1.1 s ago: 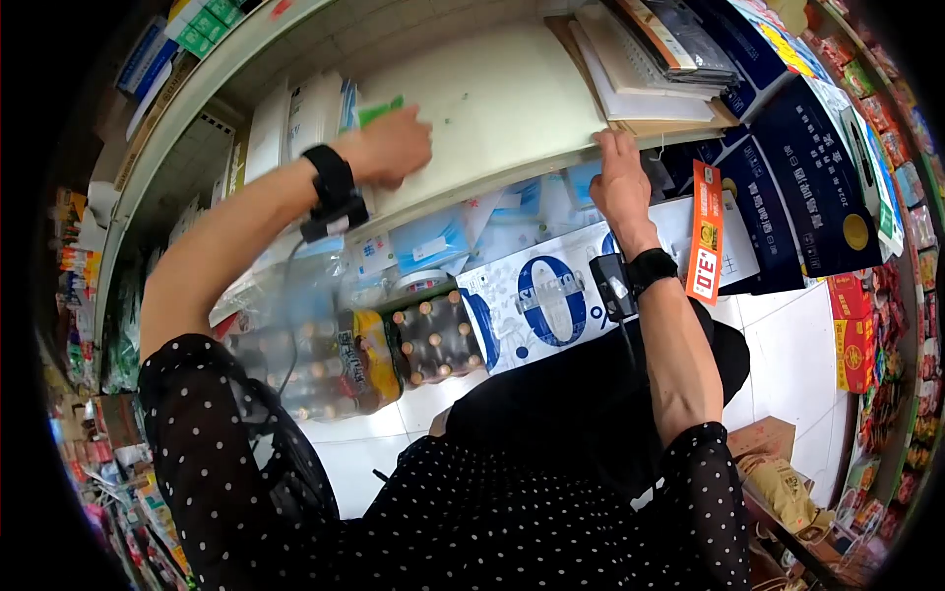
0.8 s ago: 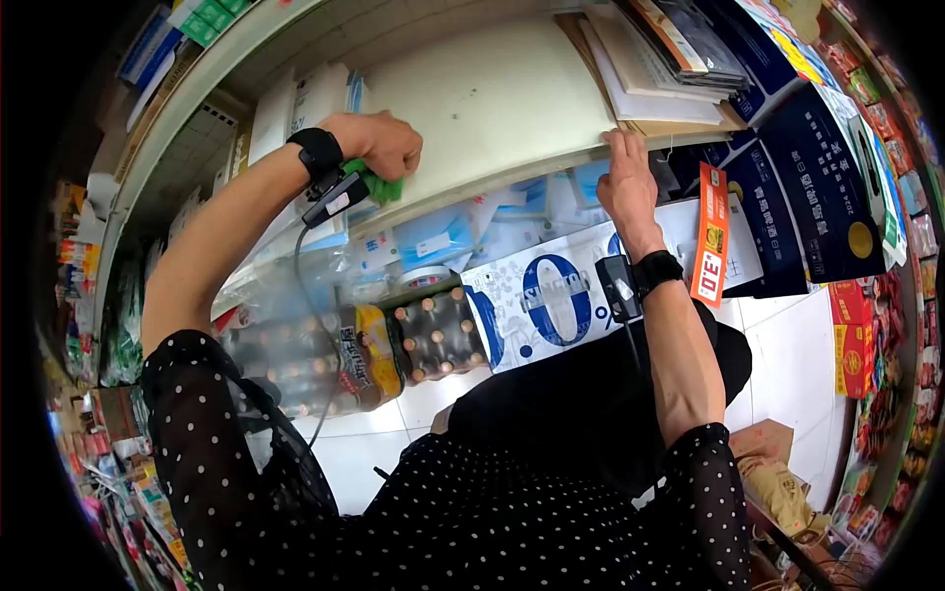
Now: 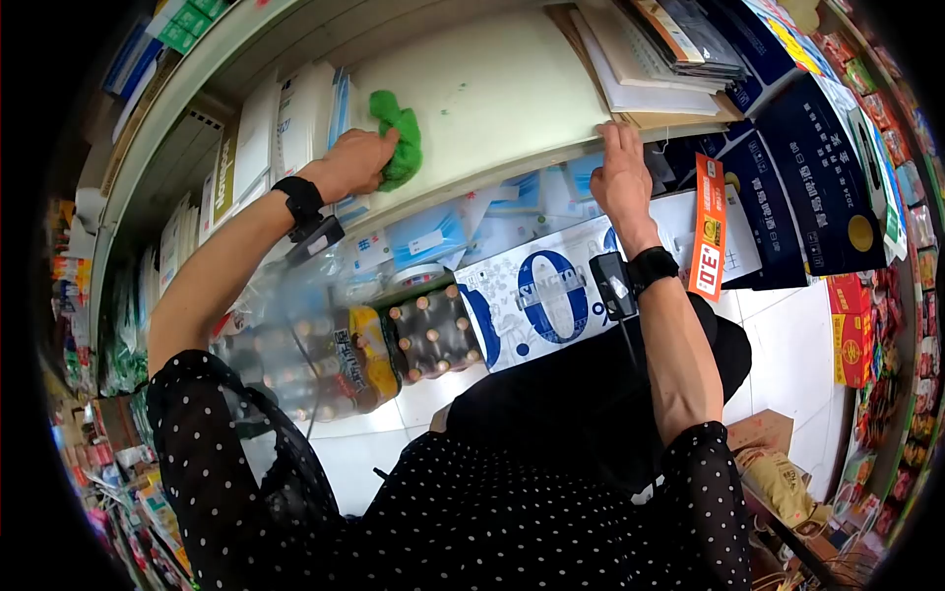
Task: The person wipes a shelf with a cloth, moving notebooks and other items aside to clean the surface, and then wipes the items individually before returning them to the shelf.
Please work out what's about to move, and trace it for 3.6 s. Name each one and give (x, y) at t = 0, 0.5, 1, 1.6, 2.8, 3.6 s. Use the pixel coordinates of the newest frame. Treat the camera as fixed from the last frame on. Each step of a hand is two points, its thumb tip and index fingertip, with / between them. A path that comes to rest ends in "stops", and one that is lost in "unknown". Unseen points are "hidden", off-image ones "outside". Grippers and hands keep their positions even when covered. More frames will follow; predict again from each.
green cleaning cloth: (399, 140) (399, 162) (396, 146) (456, 134) (455, 131) (538, 103)
left hand: (374, 176)/(387, 137) (391, 190)/(385, 178) (381, 134)/(377, 118) (478, 173)/(476, 153) (454, 176)/(466, 167) (609, 143)/(618, 133)
right hand: (611, 168)/(603, 132) (610, 169)/(602, 132) (608, 168)/(603, 131) (613, 170)/(602, 131) (619, 162)/(621, 116) (632, 157)/(636, 103)

